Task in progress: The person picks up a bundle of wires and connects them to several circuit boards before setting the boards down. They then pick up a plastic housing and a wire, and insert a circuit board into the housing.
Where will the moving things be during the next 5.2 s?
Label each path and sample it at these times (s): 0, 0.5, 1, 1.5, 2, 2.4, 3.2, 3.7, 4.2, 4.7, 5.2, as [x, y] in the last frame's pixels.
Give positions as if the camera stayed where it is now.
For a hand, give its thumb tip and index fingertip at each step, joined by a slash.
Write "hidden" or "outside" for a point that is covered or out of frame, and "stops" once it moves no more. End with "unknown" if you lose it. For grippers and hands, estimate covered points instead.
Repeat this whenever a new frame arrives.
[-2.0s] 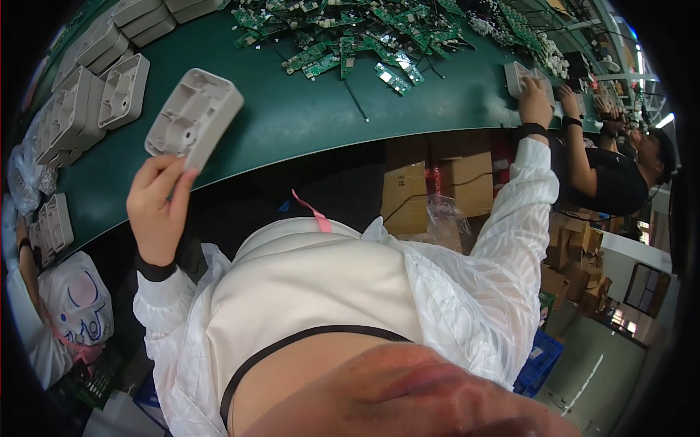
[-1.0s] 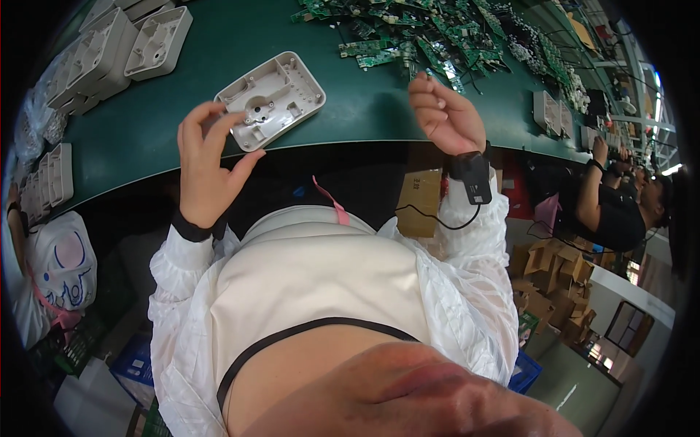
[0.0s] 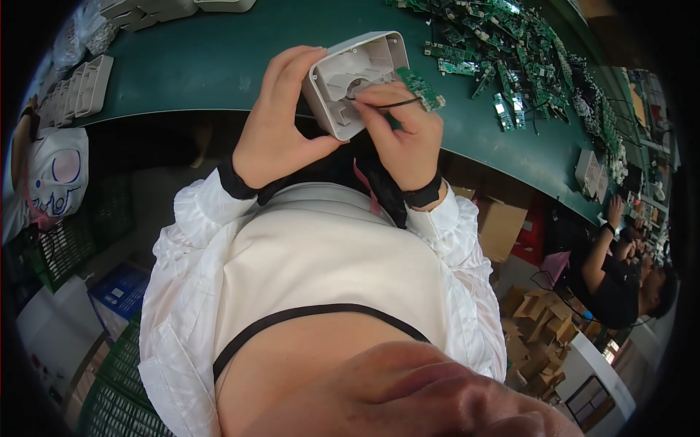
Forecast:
white plastic housing: [354, 83] [357, 88] [357, 86] [352, 82] [351, 89] [349, 91] [350, 92] [360, 89] [569, 155] [575, 163] [576, 159]
white plastic housing: [225, 4] [225, 4] [225, 4] [225, 4] [225, 4] [225, 4] [225, 4] [225, 4] [225, 4] outside outside
green circuit board with black wire: [420, 90] [414, 91] [414, 92] [391, 121] [375, 129] [367, 138] [361, 142] [366, 141] hidden hidden hidden
left hand: [335, 131]/[328, 52] [340, 137]/[329, 59] [336, 132]/[325, 52] [335, 131]/[317, 49] [338, 135]/[317, 55] [332, 134]/[317, 56] [336, 138]/[316, 57] [331, 138]/[322, 53] [251, 13]/outside [242, 9]/outside [247, 19]/[243, 11]
right hand: [368, 105]/[366, 95] [359, 111]/[359, 100] [401, 115]/[411, 106] [404, 129]/[403, 116] [389, 140]/[384, 127] [388, 143]/[377, 135] [367, 142]/[365, 128] [372, 142]/[367, 130] [552, 178]/[554, 172] [567, 177]/[569, 174] [552, 116]/[558, 104]

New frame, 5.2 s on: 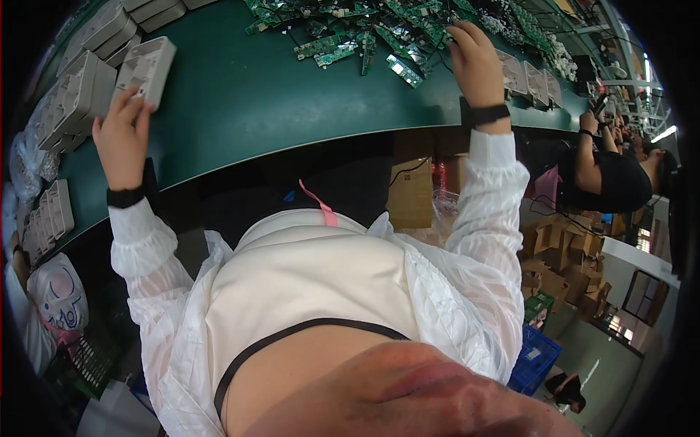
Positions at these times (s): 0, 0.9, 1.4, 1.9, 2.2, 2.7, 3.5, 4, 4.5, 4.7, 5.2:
white plastic housing: [144, 74] [227, 115] [234, 114] [231, 119] [230, 122] [226, 127] [227, 126] [225, 124] [225, 129] [229, 130] [231, 129]
green circuit board with black wire: hidden outside outside [308, 52] [284, 79] [268, 87] [260, 100] [257, 91] [256, 136] [260, 144] [261, 161]
left hand: [143, 108]/[138, 102] [219, 169]/[219, 161] [241, 165]/[188, 111] [241, 163]/[186, 108] [243, 166]/[193, 109] [243, 168]/[192, 114] [240, 167]/[189, 114] [238, 166]/[189, 114] [239, 172]/[188, 117] stops
right hand: [450, 42]/[449, 27] outside outside [273, 93]/[272, 86] [252, 127]/[251, 123] [248, 141]/[243, 136] [267, 95]/[265, 73] [256, 108]/[258, 83] [256, 156]/[251, 125] [262, 161]/[258, 136] [270, 165]/[262, 153]

